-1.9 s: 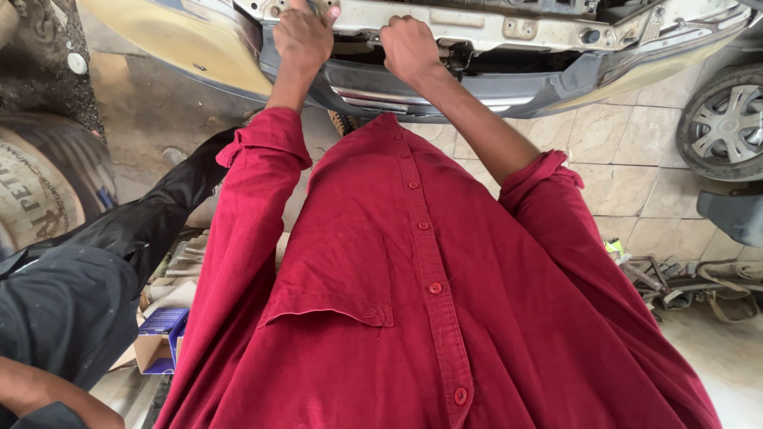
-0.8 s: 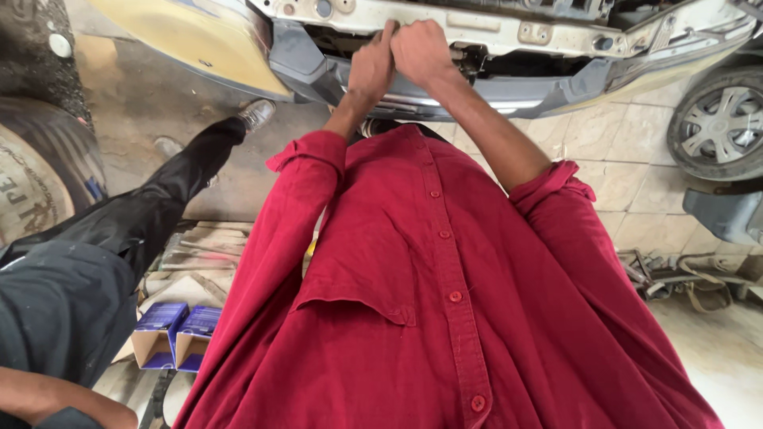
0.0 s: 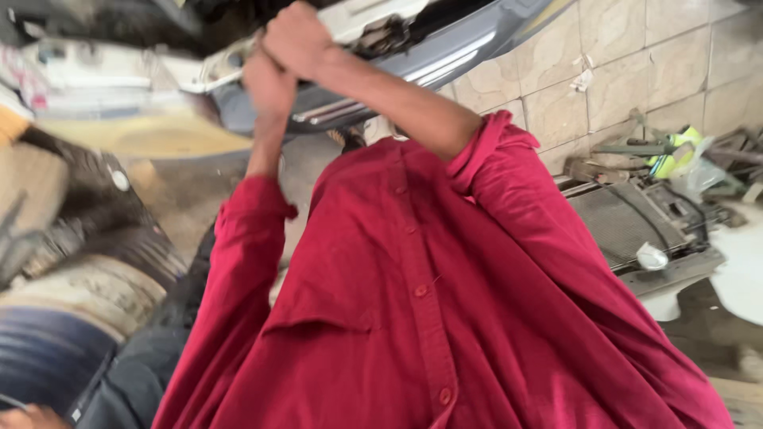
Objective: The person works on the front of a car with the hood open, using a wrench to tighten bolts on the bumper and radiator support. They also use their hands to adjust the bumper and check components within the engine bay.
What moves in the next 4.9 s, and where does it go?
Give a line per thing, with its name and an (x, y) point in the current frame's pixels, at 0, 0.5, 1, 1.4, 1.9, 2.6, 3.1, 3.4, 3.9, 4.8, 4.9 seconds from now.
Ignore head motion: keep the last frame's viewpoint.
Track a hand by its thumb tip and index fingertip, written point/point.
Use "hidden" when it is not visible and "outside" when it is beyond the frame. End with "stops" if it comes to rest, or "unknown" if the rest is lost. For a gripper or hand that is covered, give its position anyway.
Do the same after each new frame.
small silver wrenches: (427, 38) (505, 24) outside outside outside outside outside outside outside stops
left hand: (293, 46)/(275, 32) (359, 59)/(345, 34) (387, 46)/(364, 22) (383, 46)/(369, 25) (378, 52)/(369, 31) (390, 53)/(376, 35) stops
right hand: (291, 63)/(295, 60) (508, 23)/(510, 31) outside outside outside outside outside outside outside outside outside

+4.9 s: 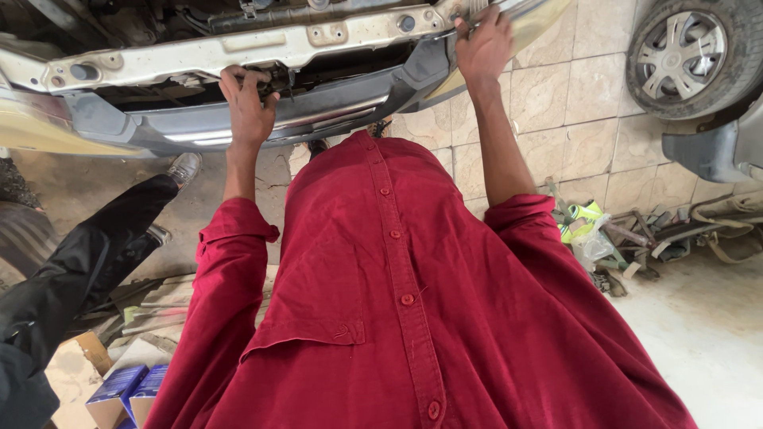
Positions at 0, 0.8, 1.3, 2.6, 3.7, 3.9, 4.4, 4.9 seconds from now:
small silver wrenches: (463, 25) hidden hidden hidden hidden hidden hidden (304, 119)
left hand: (277, 97)/(265, 77) (276, 102)/(264, 83) (360, 71)/(344, 51) (480, 34)/(482, 34) (492, 38)/(502, 26) (485, 38)/(490, 38) (389, 43)/(391, 42) (312, 106)/(312, 103)
right hand: (455, 18)/(487, 9) (458, 20)/(515, 37) (457, 19)/(519, 35) (456, 34)/(516, 39) (461, 26)/(527, 25) (454, 31)/(520, 26) (422, 88)/(442, 66) (354, 98)/(340, 119)

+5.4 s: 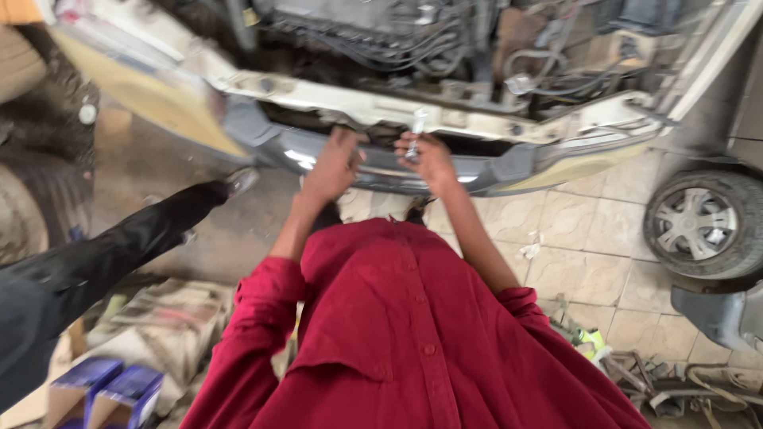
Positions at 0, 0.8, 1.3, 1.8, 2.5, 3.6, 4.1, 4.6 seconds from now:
small silver wrenches: (415, 135) (399, 151) (368, 103) (353, 46) (358, 44) (371, 69) stops
left hand: (362, 154)/(364, 134) (291, 55)/(281, 43) (283, 54)/(270, 38) (273, 64)/(273, 43) (264, 39)/(262, 9) (266, 60)/(262, 21) (265, 67)/(268, 22) unknown
right hand: (414, 135)/(403, 133) (398, 150)/(390, 148) (373, 107)/(359, 111) (347, 31)/(346, 32) (359, 32)/(362, 23) (370, 65)/(377, 70) (375, 61)/(373, 67) (370, 66)/(362, 67)

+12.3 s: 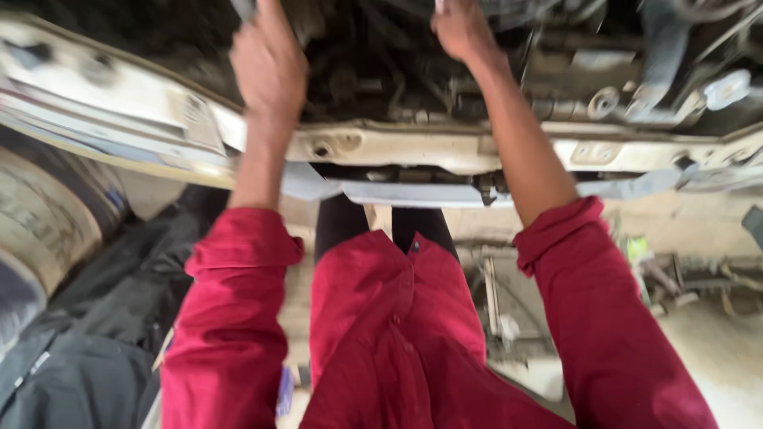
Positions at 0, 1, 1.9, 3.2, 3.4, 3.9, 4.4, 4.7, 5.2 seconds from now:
small silver wrenches: (440, 6) (592, 168) (508, 194) (510, 184) (495, 179) (478, 203) (454, 209) (451, 192) (458, 183)
left hand: (277, 32)/outside (322, 100)/(295, 50) (261, 234)/(222, 214) (329, 169)/(304, 122) (328, 168)/(302, 121) (325, 174)/(306, 121) (331, 174)/(304, 125) (333, 178)/(306, 128) (332, 180)/(306, 130)
right hand: outside (585, 175)/(580, 168) (508, 205)/(500, 196) (516, 194)/(508, 182) (496, 187)/(490, 178) (472, 198)/(463, 197) (447, 201)/(439, 204) (440, 181)/(432, 185) (455, 176)/(440, 180)

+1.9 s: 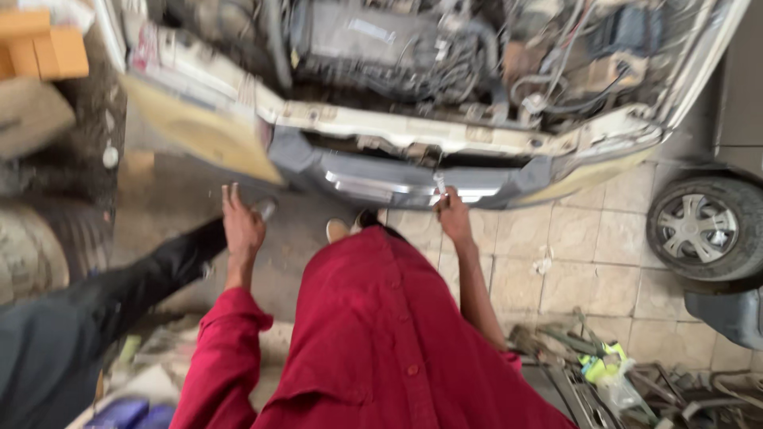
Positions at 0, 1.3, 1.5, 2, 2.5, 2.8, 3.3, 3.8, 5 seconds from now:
small silver wrenches: (441, 189) (441, 183) (430, 178) (419, 185) (400, 177) (398, 169) (401, 162) (397, 164) (502, 299)
left hand: (256, 210)/(233, 182) (316, 156)/(306, 112) (315, 155)/(305, 109) (313, 160)/(307, 109) (316, 159)/(306, 108) (318, 158)/(307, 107) (317, 162)/(307, 109) (313, 161)/(307, 111) (308, 152)/(305, 110)
right hand: (443, 197)/(437, 194) (446, 188)/(440, 184) (431, 182)/(427, 181) (414, 180)/(408, 181) (394, 171)/(389, 173) (389, 160)/(384, 163) (398, 153)/(390, 163) (392, 156)/(387, 159) (499, 293)/(494, 286)

